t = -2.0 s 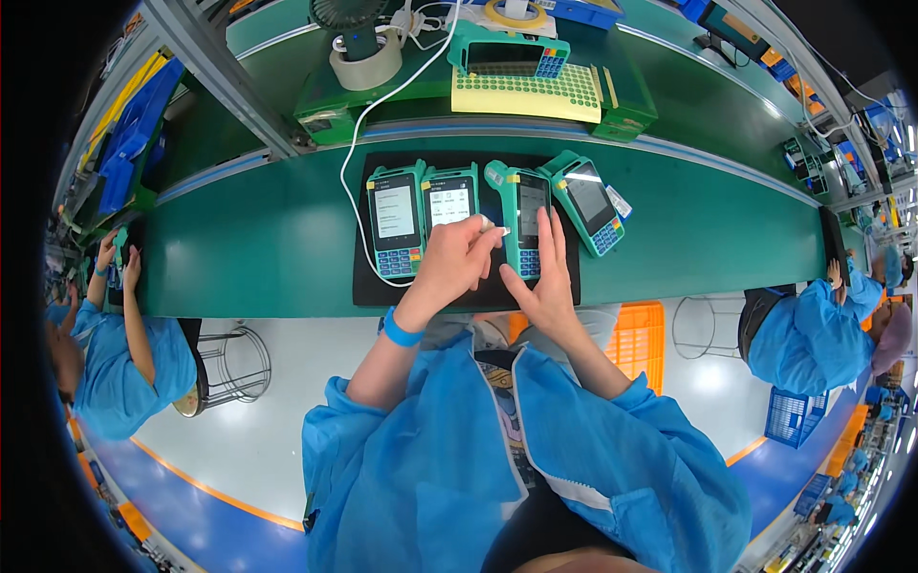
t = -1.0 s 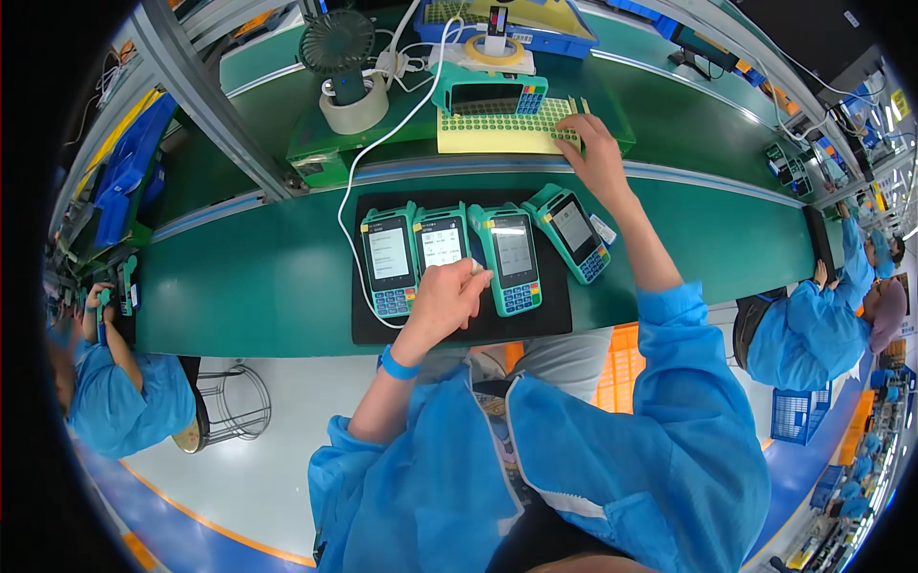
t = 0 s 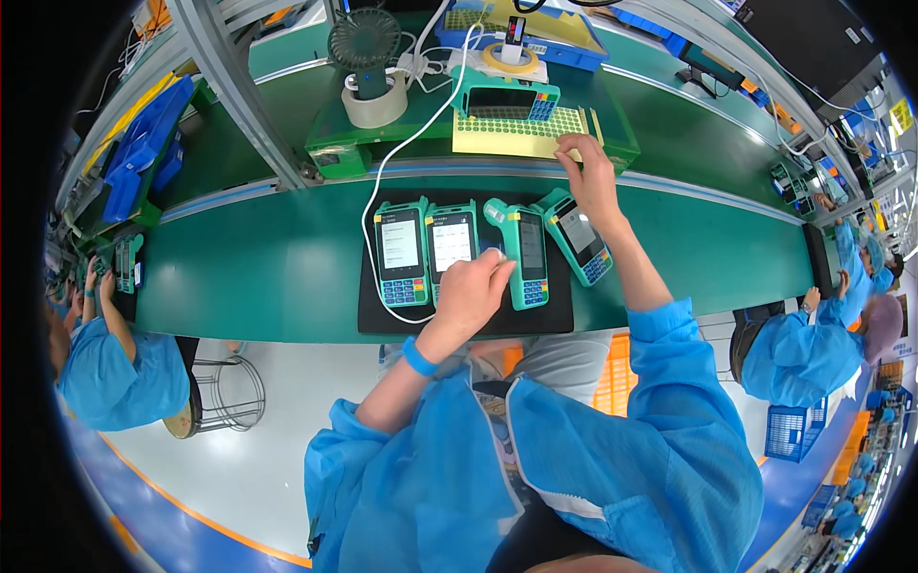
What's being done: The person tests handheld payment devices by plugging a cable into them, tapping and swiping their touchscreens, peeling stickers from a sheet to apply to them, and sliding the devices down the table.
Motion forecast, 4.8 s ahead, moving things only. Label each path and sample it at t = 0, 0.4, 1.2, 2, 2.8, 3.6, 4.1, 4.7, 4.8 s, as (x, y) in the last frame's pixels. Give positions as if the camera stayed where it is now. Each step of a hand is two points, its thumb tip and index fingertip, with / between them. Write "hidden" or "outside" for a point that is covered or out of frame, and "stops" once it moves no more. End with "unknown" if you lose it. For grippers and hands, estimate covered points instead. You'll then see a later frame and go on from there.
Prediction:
white charging cable: (373, 193) (379, 197) (378, 195) (379, 195) (360, 191) (356, 187) (357, 175) stops
left hand: (510, 265)/(496, 273) (521, 265)/(505, 272) (543, 259)/(525, 264) (502, 274)/(495, 289) (404, 271)/(410, 280) (439, 270)/(437, 287) stops
right hand: (559, 154)/(564, 146) (564, 144)/(565, 131) (513, 201)/(512, 197) (512, 279)/(534, 227) (442, 303)/(460, 241) (449, 312)/(466, 249) (530, 221)/(529, 190) (567, 146)/(572, 136) (568, 145)/(573, 135)

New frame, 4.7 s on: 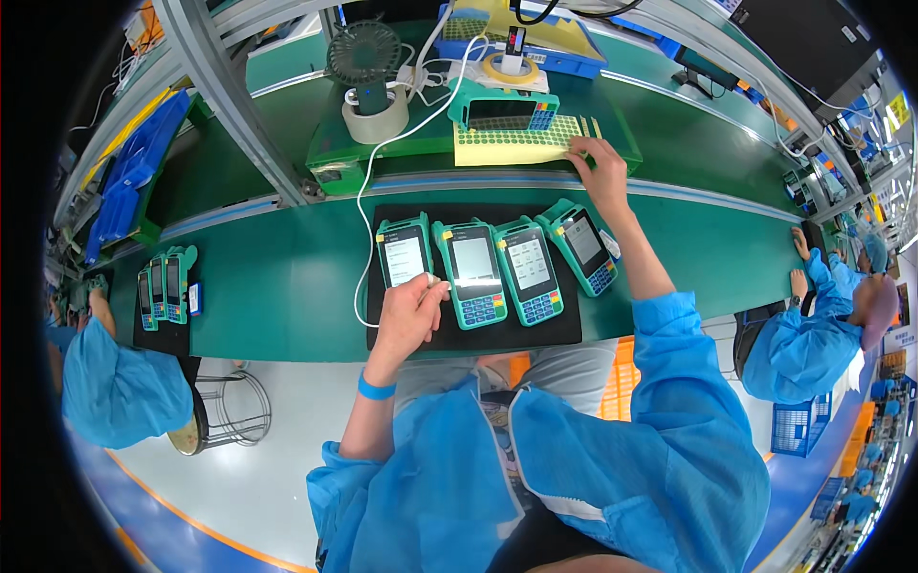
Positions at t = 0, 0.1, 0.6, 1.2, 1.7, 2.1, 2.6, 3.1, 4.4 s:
green payment terminal: (404, 259) (404, 259) (404, 259) (404, 259) (404, 259) (404, 259) (404, 259) (404, 259) (432, 277)
left hand: (444, 286)/(443, 300) (446, 287)/(445, 300) (449, 287)/(448, 300) (479, 283)/(465, 292) (492, 284)/(477, 290) (498, 281)/(482, 288) (473, 290)/(460, 300) (421, 284)/(432, 297) (405, 297)/(407, 312)
right hand: (569, 155)/(574, 145) (570, 154)/(575, 144) (569, 155)/(575, 147) (462, 228)/(459, 221) (459, 236)/(457, 228) (457, 233)/(455, 227) (457, 232)/(451, 198) (469, 304)/(446, 255) (419, 332)/(432, 260)

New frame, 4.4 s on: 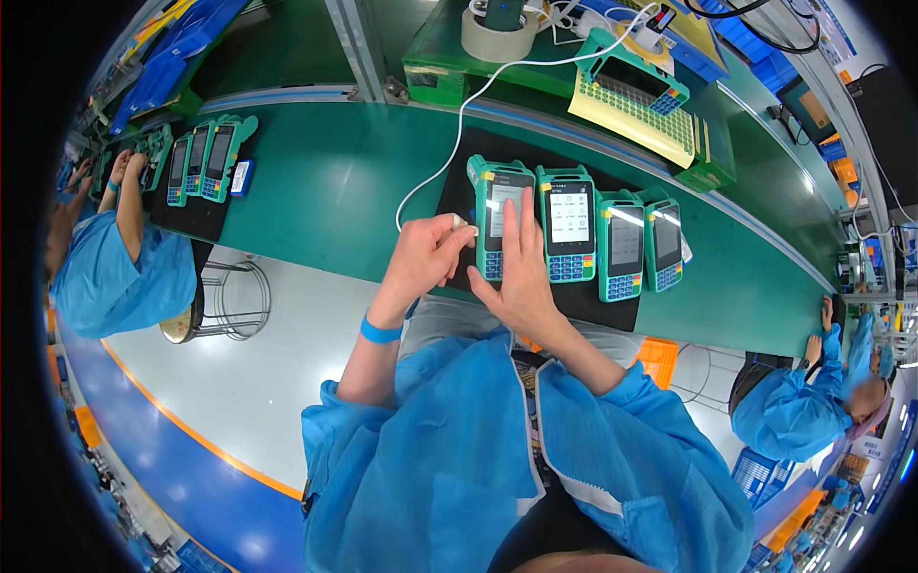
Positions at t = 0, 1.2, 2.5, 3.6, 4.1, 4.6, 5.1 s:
white charging cable: (462, 112) (472, 94) (456, 111) (459, 110) stops
green payment terminal: (621, 246) (621, 246) (621, 246) (621, 246) (621, 246) (621, 246) (651, 249)
green payment terminal: (663, 241) (663, 241) (663, 241) (663, 241) (663, 241) (663, 241) (692, 245)
black mat: (577, 301) (577, 301) (577, 301) (577, 301) (577, 301) (517, 298) (565, 293)
left hand: (470, 230)/(466, 247) (459, 225)/(460, 230) (526, 220)/(506, 227) (475, 240)/(467, 252) (483, 238)/(476, 249) (469, 229)/(472, 239) (351, 202)/(353, 203)
right hand: (473, 271)/(513, 202) (679, 159)/(687, 147) (499, 161)/(497, 153) (558, 155)/(554, 141) (544, 143)/(537, 135) (484, 266)/(469, 207) (411, 256)/(416, 227)

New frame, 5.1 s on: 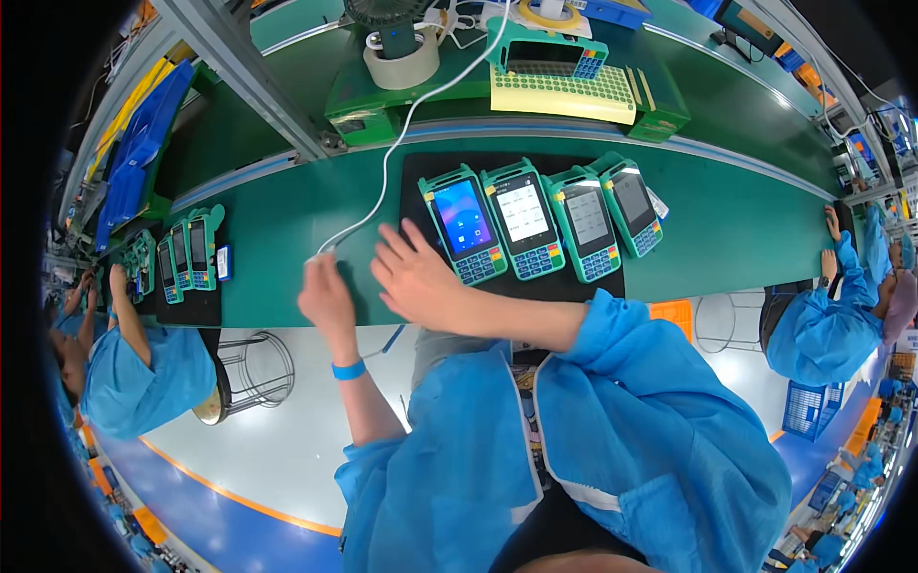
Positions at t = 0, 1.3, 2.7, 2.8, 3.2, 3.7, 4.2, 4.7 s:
white charging cable: (394, 145) (306, 140) (336, 214) (339, 208) (357, 175) (387, 157) (522, 223) (566, 234)
green payment terminal: (463, 225) (591, 205) hidden hidden hidden hidden hidden hidden
green payment terminal: (524, 219) (631, 208) hidden hidden hidden hidden hidden hidden
green payment terminal: (585, 223) (673, 217) hidden hidden hidden hidden hidden hidden
green payment terminal: (631, 205) (693, 208) hidden hidden hidden hidden hidden hidden
black mat: (524, 289) (605, 260) hidden hidden hidden hidden hidden hidden
black mat: (191, 309) (191, 309) (191, 309) (191, 309) (191, 309) (180, 301) (284, 305) (370, 301)
green payment terminal: (201, 249) (201, 249) (201, 249) (201, 249) (201, 249) (220, 252) (367, 238) (492, 229)
green payment terminal: (182, 255) (182, 255) (182, 255) (182, 255) (182, 255) (200, 253) (322, 233) (438, 219)
green payment terminal: (168, 268) (168, 268) (168, 268) (168, 268) (168, 268) (174, 265) (275, 250) (384, 234)
small blue and white card: (224, 262) (224, 262) (224, 262) (224, 262) (224, 262) (242, 265) (399, 264) (529, 252)
left hand: (319, 259)/(322, 259) (275, 247)/(274, 251) (228, 336)/(234, 322) (219, 335)/(226, 322) (230, 303)/(239, 299) (229, 308)/(242, 307) (343, 342)/(361, 346) (396, 311)/(415, 320)
right hand: (383, 292)/(380, 265) (538, 225)/(559, 181) (321, 251)/(293, 242) (303, 247)/(280, 232) (233, 219)/(242, 195) (228, 228)/(238, 210) (394, 201)/(389, 185) (521, 191)/(514, 167)

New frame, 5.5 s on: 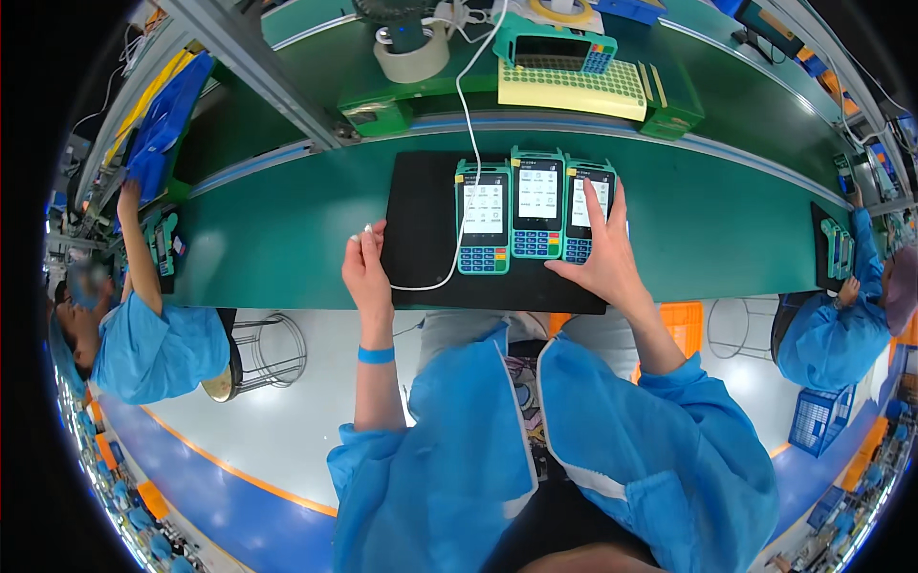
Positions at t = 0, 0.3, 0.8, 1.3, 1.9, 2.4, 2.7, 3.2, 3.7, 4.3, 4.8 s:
white charging cable: (476, 158) (479, 160) (446, 149) (433, 133) (431, 125) (428, 102) (428, 100) (412, 129) (401, 142) (440, 130) (454, 124)
green payment terminal: (588, 211) (600, 208) (603, 212) (603, 218) (597, 218) (601, 220) (601, 220) (615, 220) (631, 215) (617, 221) (621, 208)
left hand: (364, 233)/(379, 237) (313, 238)/(331, 234) (477, 223)/(481, 227) (574, 225)/(565, 243) (571, 231)/(562, 248) (575, 235)/(563, 249) (576, 235)/(559, 250) (609, 233)/(590, 238) (641, 230)/(620, 231) (595, 240)/(579, 250) (474, 228)/(481, 243)
right hand: (554, 260)/(590, 179) (579, 254)/(607, 178) (574, 260)/(611, 190) (573, 264)/(614, 194) (572, 267)/(607, 194) (639, 109)/(646, 94) (633, 106)/(639, 99) (638, 120)/(643, 116) (618, 165)/(621, 158) (608, 240)/(639, 186) (601, 248)/(613, 204)

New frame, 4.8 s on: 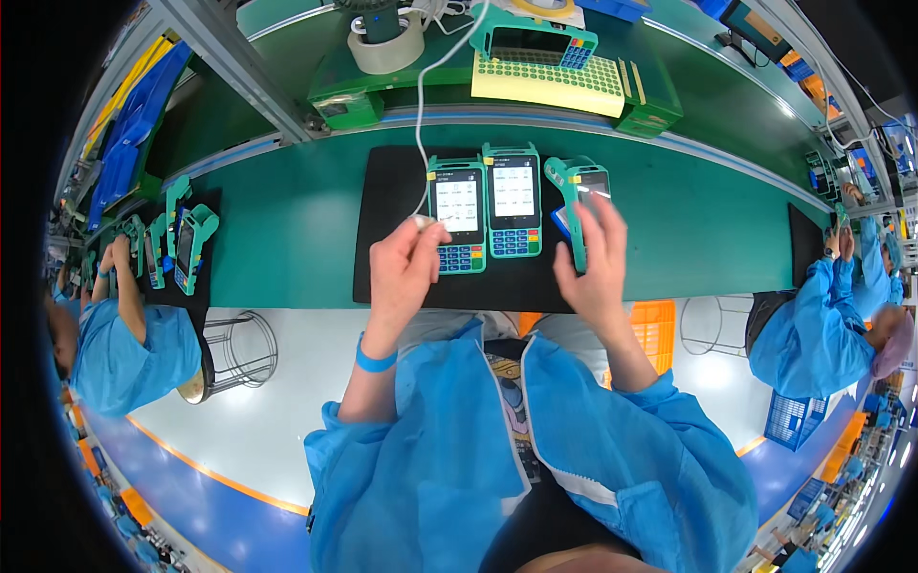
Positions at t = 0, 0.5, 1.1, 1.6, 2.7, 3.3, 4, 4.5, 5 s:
white charging cable: (419, 122) (409, 149) (414, 149) (409, 125) (405, 133) (403, 132) (404, 137) (410, 151) (373, 152)
green payment terminal: (514, 201) (524, 218) (523, 225) (528, 226) (533, 219) (533, 219) (522, 212) (526, 209) (529, 209)
left hand: (436, 227)/(444, 242) (474, 227)/(476, 246) (496, 238)/(490, 256) (500, 240)/(491, 256) (536, 235)/(515, 243) (542, 234)/(522, 241) (492, 240)/(483, 264) (316, 236)/(333, 235) (411, 230)/(418, 240)
right hand: (566, 248)/(579, 203) (501, 273)/(541, 206) (510, 278)/(537, 215) (492, 78)/(494, 69) (516, 134)/(514, 127) (521, 168)/(526, 146) (502, 255)/(518, 194) (511, 250)/(521, 192) (446, 259)/(460, 198)

